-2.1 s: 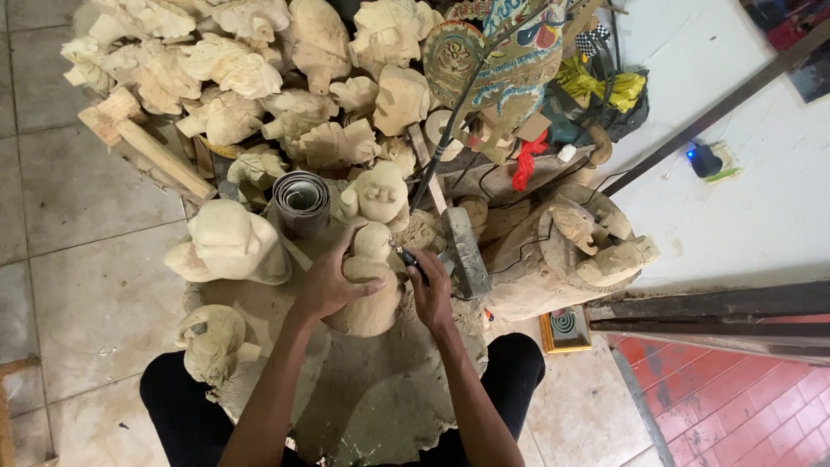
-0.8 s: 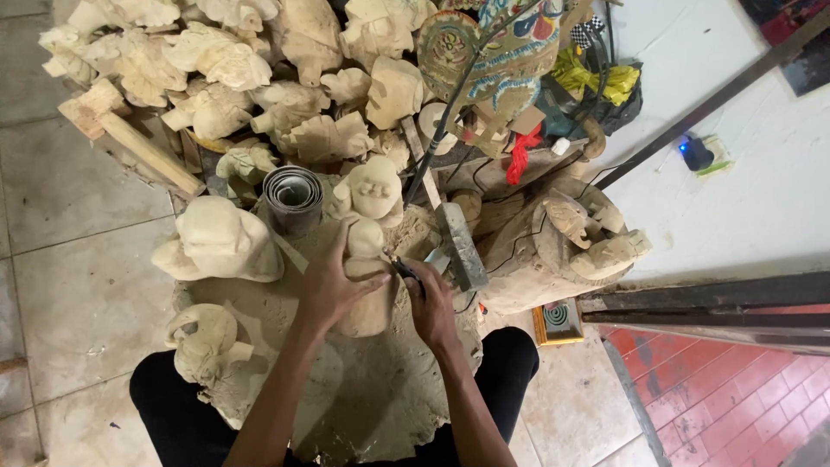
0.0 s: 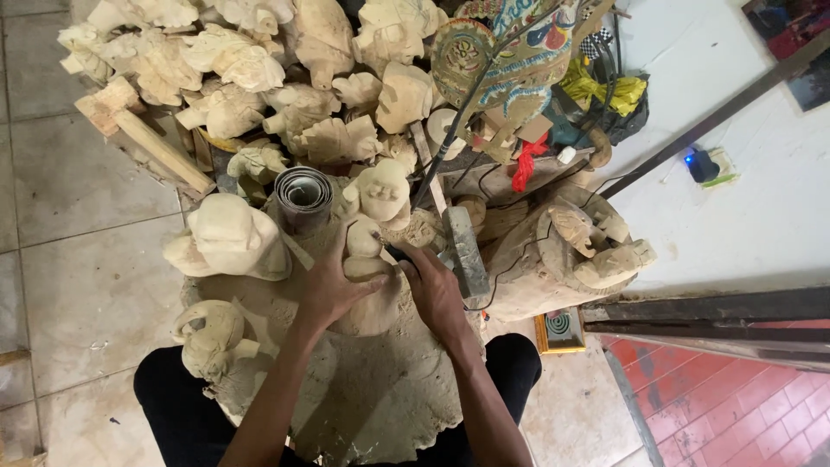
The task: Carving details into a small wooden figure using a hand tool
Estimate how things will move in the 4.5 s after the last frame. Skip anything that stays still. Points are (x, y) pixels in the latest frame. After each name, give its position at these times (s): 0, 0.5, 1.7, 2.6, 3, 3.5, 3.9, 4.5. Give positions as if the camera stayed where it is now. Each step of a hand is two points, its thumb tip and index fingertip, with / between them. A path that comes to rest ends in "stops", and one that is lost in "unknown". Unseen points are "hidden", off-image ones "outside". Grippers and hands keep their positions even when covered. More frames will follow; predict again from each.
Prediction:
wooden figure with round head: (366, 278) (368, 278) (364, 265) (363, 261) (362, 260) (351, 266) (370, 257) (365, 254)
black rotary carving tool: (402, 258) (397, 262) (412, 248) (398, 258) (405, 259) (431, 265) (431, 264) (407, 266)
left hand: (396, 271)/(354, 208) (395, 274)/(353, 216) (390, 259)/(360, 198) (391, 263)/(360, 198) (382, 274)/(361, 198) (377, 274)/(349, 200) (390, 253)/(349, 191) (389, 276)/(334, 205)
right hand: (398, 260)/(392, 244) (393, 266)/(390, 250) (411, 248)/(404, 226) (393, 256)/(385, 242) (401, 264)/(394, 253) (430, 263)/(422, 249) (427, 271)/(423, 251) (406, 271)/(400, 249)

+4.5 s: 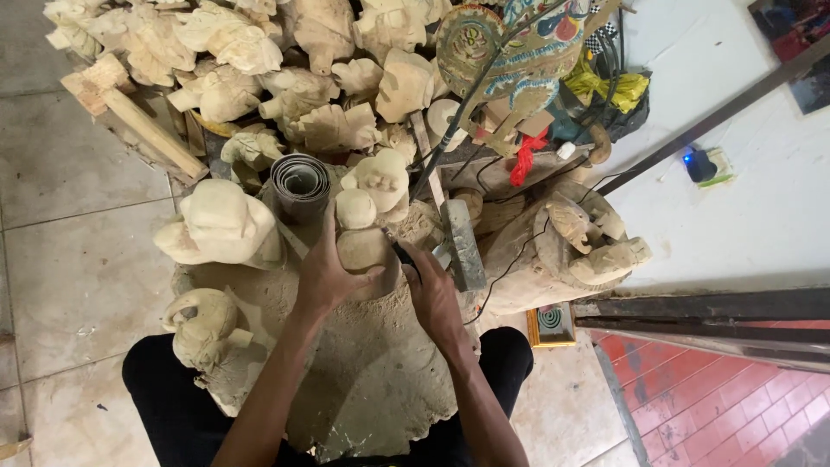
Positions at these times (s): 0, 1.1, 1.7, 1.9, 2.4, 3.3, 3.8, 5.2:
black rotary carving tool: (406, 258) (405, 254) (399, 261) (399, 258) (389, 263) (387, 267) (419, 255) (409, 260)
left hand: (387, 267)/(333, 194) (387, 269)/(332, 194) (385, 271)/(334, 198) (386, 268)/(332, 196) (382, 271)/(333, 194) (381, 271)/(335, 198) (375, 284)/(333, 197) (388, 290)/(331, 212)
right hand: (405, 263)/(398, 241) (404, 258)/(398, 236) (393, 266)/(388, 248) (393, 264)/(389, 244) (384, 269)/(378, 251) (382, 274)/(373, 251) (413, 259)/(411, 238) (407, 256)/(400, 238)

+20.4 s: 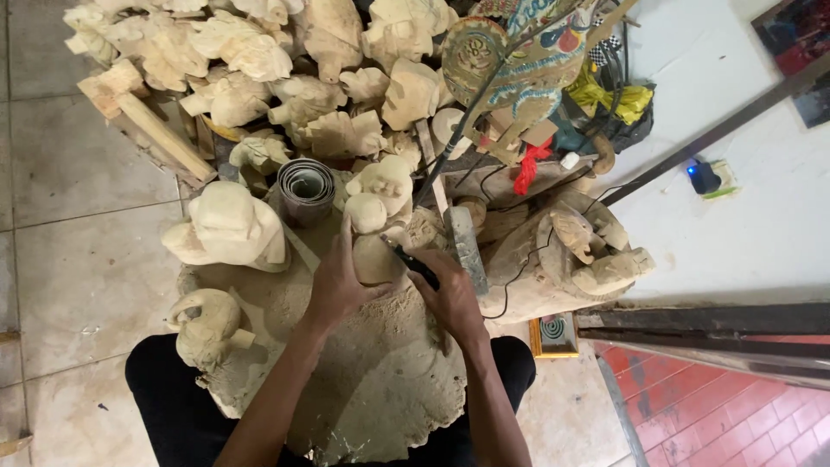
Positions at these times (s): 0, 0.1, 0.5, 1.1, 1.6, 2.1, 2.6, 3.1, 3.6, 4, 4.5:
black rotary carving tool: (416, 265) (414, 267) (414, 269) (418, 264) (415, 269) (417, 269) (409, 270) (413, 267) (441, 263) (435, 269) (441, 257)
right hand: (408, 268)/(406, 249) (403, 273)/(402, 253) (402, 272)/(399, 251) (409, 267)/(407, 247) (402, 274)/(404, 255) (405, 274)/(405, 253) (399, 278)/(398, 256) (403, 273)/(401, 252) (426, 272)/(432, 245) (433, 291)/(426, 240) (440, 287)/(449, 231)

